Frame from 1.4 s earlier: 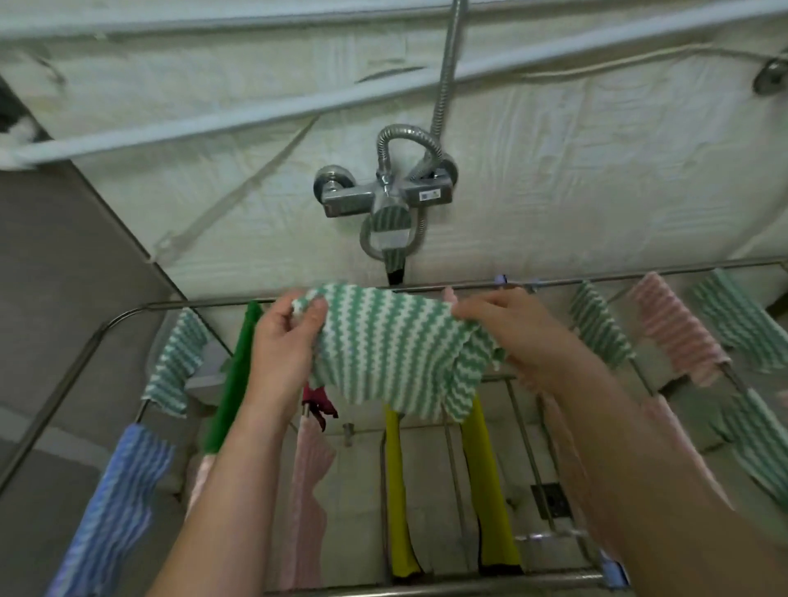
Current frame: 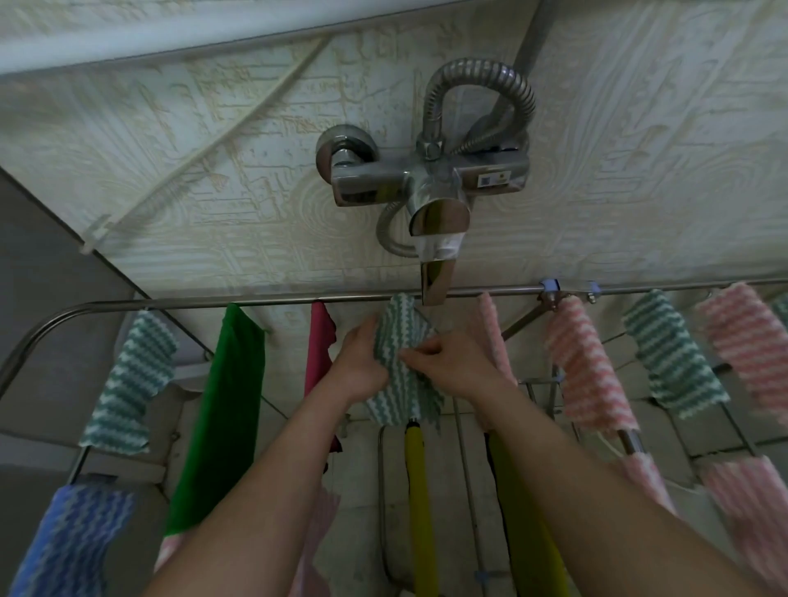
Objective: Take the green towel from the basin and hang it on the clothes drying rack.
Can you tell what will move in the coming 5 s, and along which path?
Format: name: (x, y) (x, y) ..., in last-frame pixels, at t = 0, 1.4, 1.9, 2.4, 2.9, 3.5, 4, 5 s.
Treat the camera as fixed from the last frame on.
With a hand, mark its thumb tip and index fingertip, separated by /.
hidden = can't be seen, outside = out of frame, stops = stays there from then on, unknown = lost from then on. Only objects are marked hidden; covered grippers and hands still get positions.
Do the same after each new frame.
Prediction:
green and white zigzag towel: (403, 359) (396, 342) stops
left hand: (396, 363)/(392, 316) outside outside outside outside outside outside outside
right hand: (397, 349)/(410, 370) outside outside outside outside outside outside outside

